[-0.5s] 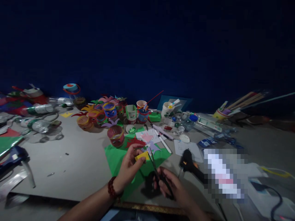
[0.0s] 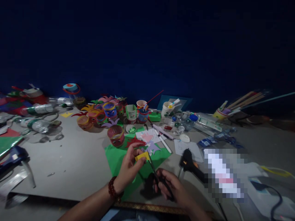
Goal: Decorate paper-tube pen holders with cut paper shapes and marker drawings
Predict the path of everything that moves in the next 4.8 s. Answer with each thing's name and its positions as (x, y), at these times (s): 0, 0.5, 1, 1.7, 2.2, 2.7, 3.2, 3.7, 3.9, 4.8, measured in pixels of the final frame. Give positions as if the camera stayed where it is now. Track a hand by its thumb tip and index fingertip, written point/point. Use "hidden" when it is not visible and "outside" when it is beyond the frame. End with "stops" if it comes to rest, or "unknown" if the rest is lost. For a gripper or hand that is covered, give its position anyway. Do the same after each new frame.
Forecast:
right hand: (157, 180)/(157, 183) (152, 183)/(160, 183) (154, 179)/(164, 182) (159, 185)/(166, 184) (158, 185)/(168, 183) (158, 184)/(168, 181) stops

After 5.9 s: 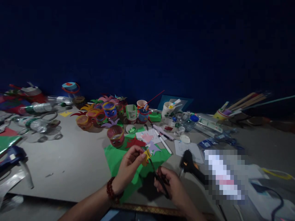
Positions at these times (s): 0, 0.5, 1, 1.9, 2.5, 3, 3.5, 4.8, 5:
small yellow paper piece: (146, 158) (145, 160) (146, 161) (146, 161) (146, 161) (147, 161) (147, 161) (147, 159) (149, 140)
left hand: (145, 153)/(143, 155) (145, 155)/(143, 157) (145, 155)/(143, 158) (146, 156)/(143, 158) (146, 156)/(143, 158) (146, 156)/(144, 158) (145, 156)/(144, 155) (154, 153)/(149, 155) (154, 142)/(150, 145)
right hand: (151, 178)/(158, 181) (150, 183)/(159, 184) (151, 179)/(160, 184) (151, 179)/(159, 185) (150, 179)/(158, 184) (151, 179)/(158, 185) (148, 180)/(158, 184) (151, 175)/(159, 181) (153, 170)/(162, 176)

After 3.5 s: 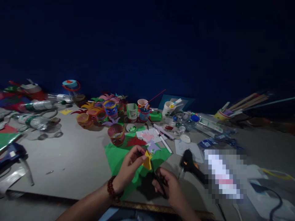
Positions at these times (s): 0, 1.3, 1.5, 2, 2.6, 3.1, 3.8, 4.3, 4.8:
black-handled scissors: (155, 173) (156, 174) (160, 168) (155, 163) (158, 178) (158, 178) (158, 178) (158, 178) (155, 170)
small yellow paper piece: (147, 160) (148, 159) (150, 140) (150, 146) (151, 154) (151, 157) (150, 158) (151, 160) (144, 157)
left hand: (146, 155)/(145, 154) (155, 152)/(150, 154) (155, 142)/(151, 144) (150, 141)/(149, 145) (152, 155)/(148, 155) (151, 157)/(147, 158) (149, 158)/(146, 161) (152, 164)/(148, 166) (146, 157)/(143, 159)
right hand: (148, 179)/(158, 183) (152, 174)/(159, 181) (153, 169)/(163, 175) (163, 171)/(163, 166) (156, 157)/(157, 158) (153, 154)/(154, 157) (152, 157)/(153, 161) (151, 162)/(154, 165) (162, 177)/(162, 171)

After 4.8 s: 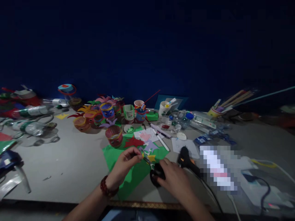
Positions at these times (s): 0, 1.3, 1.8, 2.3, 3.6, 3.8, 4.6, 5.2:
black-handled scissors: (153, 168) (155, 172) (155, 174) (156, 172) (167, 159) (169, 159) (169, 158) (164, 158)
small yellow paper piece: (142, 156) (149, 158) (149, 158) (149, 158) (152, 165) (153, 162) (152, 160) (149, 160)
left hand: (144, 155)/(141, 157) (150, 156)/(146, 159) (150, 157)/(146, 159) (151, 157)/(147, 159) (152, 163)/(150, 164) (153, 165)/(151, 162) (152, 160)/(149, 163) (151, 158)/(148, 161)
right hand: (161, 175)/(160, 169) (152, 181)/(156, 185) (151, 182)/(158, 186) (152, 180)/(160, 187) (156, 162)/(159, 158) (157, 161)/(159, 157) (156, 161)/(158, 158) (151, 163)/(156, 159)

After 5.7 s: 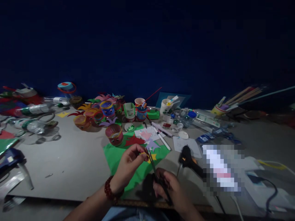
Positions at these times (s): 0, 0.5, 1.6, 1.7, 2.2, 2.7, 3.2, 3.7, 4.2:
black-handled scissors: (156, 173) (155, 173) (156, 173) (156, 173) (156, 173) (154, 158) (152, 158) hidden hidden
left hand: (148, 153)/(144, 155) (149, 154)/(145, 156) (149, 154)/(145, 156) (149, 154)/(145, 156) (149, 154)/(146, 156) (143, 154)/(142, 156) (140, 157)/(140, 159) (140, 156)/(141, 154) (139, 158)/(139, 155)
right hand: (151, 183)/(157, 185) (151, 182)/(158, 184) (151, 181)/(159, 185) (150, 182)/(159, 185) (151, 183)/(161, 186) (161, 165)/(162, 161) (163, 165)/(161, 159) (144, 158)/(145, 159) (144, 158)/(144, 158)

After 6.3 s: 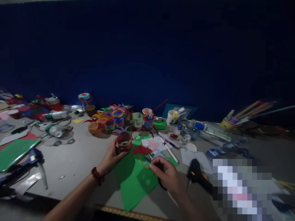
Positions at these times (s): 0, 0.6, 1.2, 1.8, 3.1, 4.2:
small yellow paper piece: (148, 165) (150, 157) (148, 156) (147, 155) (152, 152) (156, 180)
red pen holder with googly eyes: hidden (148, 146) (147, 145) (147, 145) (142, 143) (123, 146)
right hand: (151, 165)/(152, 168) (153, 155)/(154, 158) (153, 154)/(153, 158) (152, 154)/(152, 159) (155, 152)/(156, 156) (165, 187)/(161, 188)

